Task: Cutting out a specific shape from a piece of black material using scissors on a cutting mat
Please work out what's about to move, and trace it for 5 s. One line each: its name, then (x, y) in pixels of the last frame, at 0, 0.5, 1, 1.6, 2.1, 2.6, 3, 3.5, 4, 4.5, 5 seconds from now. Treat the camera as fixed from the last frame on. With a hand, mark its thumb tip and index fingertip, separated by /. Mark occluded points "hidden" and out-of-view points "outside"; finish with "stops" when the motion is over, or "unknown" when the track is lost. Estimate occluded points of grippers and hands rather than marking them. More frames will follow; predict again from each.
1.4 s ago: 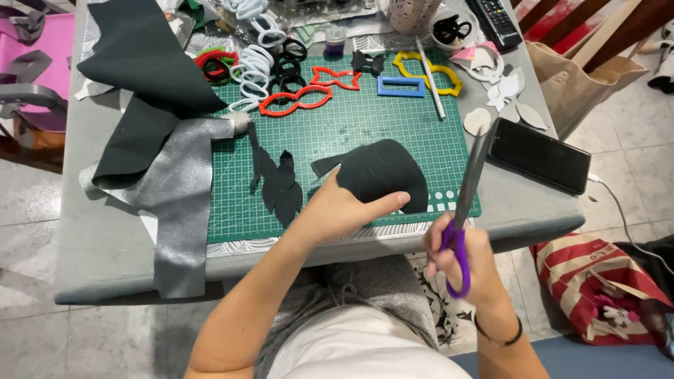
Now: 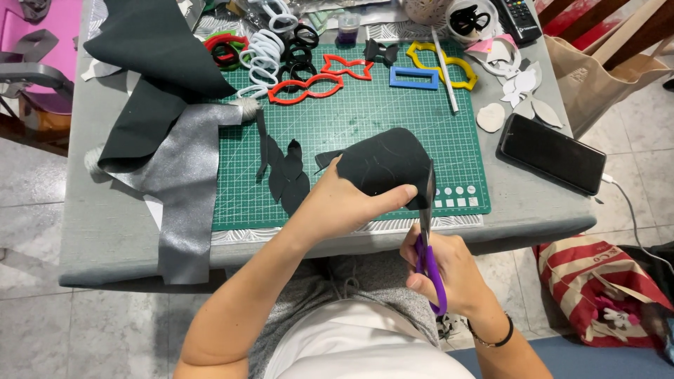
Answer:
black material piece with traced outlines: (383, 164) (384, 163) (379, 168) (374, 168) (372, 161) (370, 156) (373, 155) (379, 154) (393, 152) (397, 155) (406, 157)
left hand: (410, 190)/(408, 180) (412, 190)/(410, 172) (421, 200)/(354, 185) (419, 204)/(351, 195) (416, 197)/(401, 176) (412, 199)/(393, 173) (408, 199)/(336, 162) (413, 203)/(390, 164) (417, 204)/(399, 149) (415, 210)/(400, 150) (411, 220)/(384, 141)
right hand: (409, 279)/(417, 269) (410, 277)/(420, 269) (421, 279)/(406, 260) (421, 282)/(411, 265) (424, 283)/(410, 268) (425, 290)/(418, 275) (418, 290)/(415, 278) (424, 290)/(419, 278) (429, 297)/(415, 273) (430, 299)/(432, 287) (444, 305)/(436, 284)

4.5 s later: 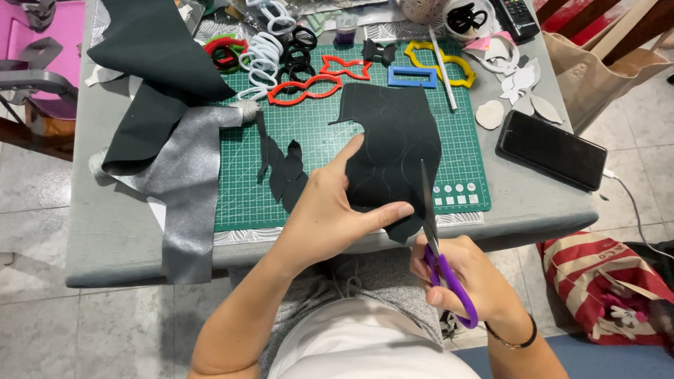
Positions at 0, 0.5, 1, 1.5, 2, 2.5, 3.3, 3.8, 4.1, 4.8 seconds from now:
purple-handled scissors: (433, 240) (434, 241) (439, 242) (442, 244) (436, 244) (434, 258) (433, 252) (437, 258) (446, 210) (445, 214)
black material piece with traced outlines: (393, 153) (402, 155) (408, 156) (413, 158) (404, 151) (390, 159) (395, 164) (394, 161) (389, 173) (381, 175)
left hand: (411, 206)/(396, 147) (408, 217)/(380, 139) (408, 222)/(383, 138) (408, 224)/(403, 147) (414, 205)/(372, 191) (408, 213)/(359, 208) (409, 201)/(389, 167) (421, 187)/(351, 197) (423, 198)/(356, 219) (419, 209)/(349, 231)
right hand: (427, 294)/(430, 283) (441, 299)/(435, 280) (443, 299)/(450, 280) (443, 303)/(460, 282) (430, 291)/(431, 276) (417, 291)/(403, 270) (409, 283)/(411, 273) (414, 281)/(418, 271) (422, 289)/(411, 269) (433, 300)/(413, 274)

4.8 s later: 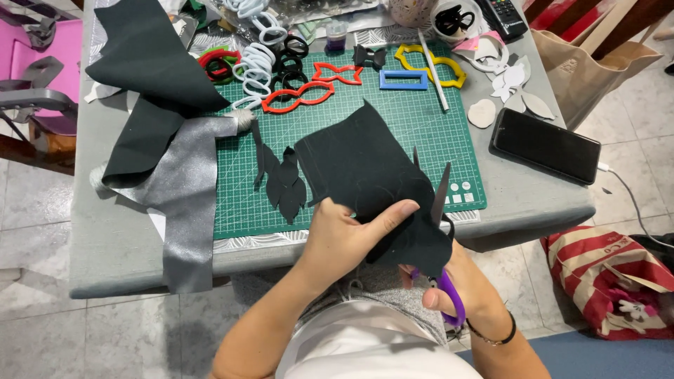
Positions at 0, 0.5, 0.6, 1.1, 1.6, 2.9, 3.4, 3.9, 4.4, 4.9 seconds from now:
purple-handled scissors: (437, 213) (434, 211) (436, 208) (440, 205) (434, 211) (434, 240) (433, 241) (434, 241) (437, 239) (440, 240)
black material piece with traced outlines: (373, 177) (374, 174) (366, 170) (366, 179) (366, 167) (377, 171) (376, 170) (392, 171) (397, 168) (407, 168)
left hand: (412, 209)/(343, 233) (408, 201)/(344, 223) (406, 202)/(394, 202) (409, 205)/(385, 250) (404, 195)/(386, 196) (410, 205)/(381, 207) (408, 207)/(382, 206) (414, 200)/(348, 217) (413, 202)/(365, 206) (417, 208)/(392, 156)
right hand: (426, 298)/(409, 274) (419, 292)/(412, 280) (415, 288)/(408, 274) (416, 280)/(391, 267) (413, 283)/(413, 276) (427, 291)/(409, 286) (423, 293)/(424, 289) (429, 294)/(412, 279) (428, 292)/(439, 279) (438, 296)/(435, 276)

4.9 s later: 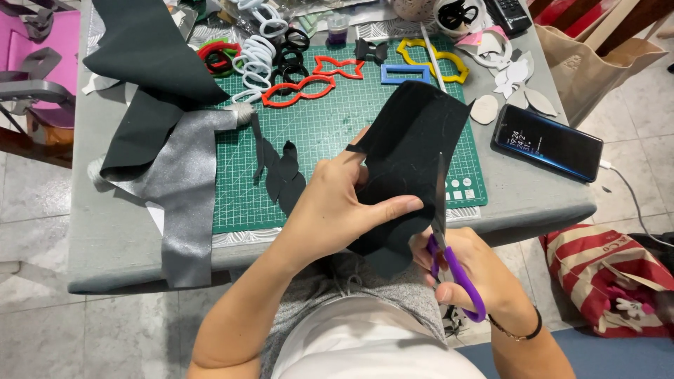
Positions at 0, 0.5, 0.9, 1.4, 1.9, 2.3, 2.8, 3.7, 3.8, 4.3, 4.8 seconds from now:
purple-handled scissors: (439, 236) (442, 237) (445, 240) (447, 237) (441, 246) (439, 253) (444, 238) (448, 234) (449, 234) (447, 240) (424, 217)
black material piece with traced outlines: (406, 163) (408, 168) (414, 169) (413, 172) (415, 183) (416, 179) (429, 171) (428, 180) (429, 180) (473, 147) (442, 146)
left hand: (417, 204)/(392, 150) (416, 208)/(404, 133) (417, 214)/(414, 136) (416, 204)/(411, 141) (425, 210)/(404, 146) (423, 207)/(400, 141) (415, 202)/(400, 131) (407, 200)/(450, 116) (409, 202)/(451, 116) (399, 167)/(414, 138) (421, 179)/(416, 181)
right hand: (437, 292)/(434, 272) (438, 295)/(448, 278) (445, 299)/(458, 281) (448, 296)/(453, 278) (429, 290)/(425, 267) (421, 281)/(412, 283) (432, 280)/(425, 268) (446, 287)/(455, 274) (445, 288)/(452, 275) (419, 261)/(420, 252) (387, 250)/(400, 241)

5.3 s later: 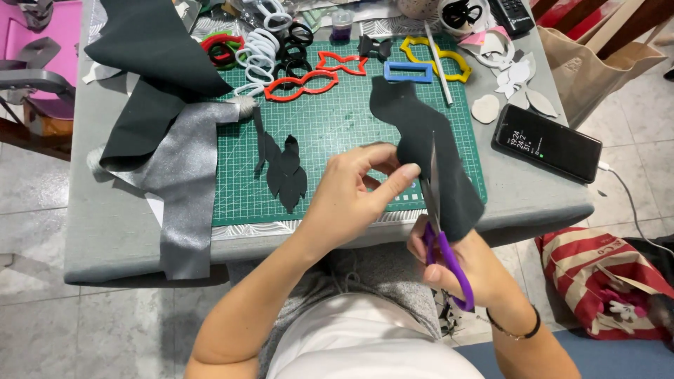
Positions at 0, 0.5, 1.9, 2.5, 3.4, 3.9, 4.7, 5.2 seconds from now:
black material piece with traced outlines: (434, 158) (439, 160) (425, 151) (424, 147) (430, 150) (430, 139) (441, 152) (449, 158)
left hand: (413, 170)/(412, 174) (412, 178)/(409, 185) (409, 189)/(413, 205) (400, 182)/(406, 184) (401, 175)/(393, 199) (404, 169)/(405, 179) (407, 173)/(409, 180) (414, 181)/(416, 186)
right hand: (416, 280)/(418, 261) (430, 275)/(424, 251) (426, 285)/(401, 253) (413, 278)/(406, 262) (412, 279)/(414, 259) (407, 269)/(406, 257) (416, 271)/(417, 262) (422, 279)/(414, 258)

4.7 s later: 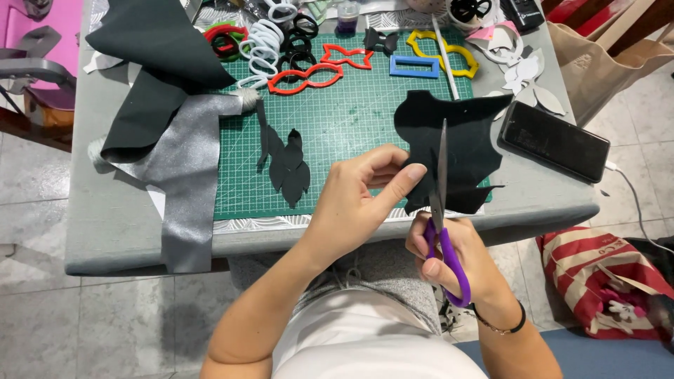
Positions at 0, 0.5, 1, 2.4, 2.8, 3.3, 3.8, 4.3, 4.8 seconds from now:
purple-handled scissors: (438, 217) (440, 217) (440, 218) (443, 223) (446, 223) (439, 224) (425, 229) stops
black material piece with traced outlines: (451, 147) (459, 154) (462, 157) (460, 191) (462, 194) (452, 179) (443, 179) (442, 178) (447, 172)
left hand: (416, 169)/(417, 176) (422, 176)/(424, 182) (419, 173)/(424, 177) (424, 186)/(429, 191) (423, 187)/(427, 193) (421, 184)/(423, 187) (415, 187)/(418, 194) (416, 189)/(418, 193) (418, 170)/(420, 168)
right hand: (422, 268)/(422, 259) (428, 276)/(419, 255) (422, 279)/(424, 263) (430, 277)/(433, 261) (431, 276)/(448, 264) (423, 277)/(428, 263) (405, 270)/(400, 256) (400, 262)/(407, 261) (409, 268)/(403, 259)

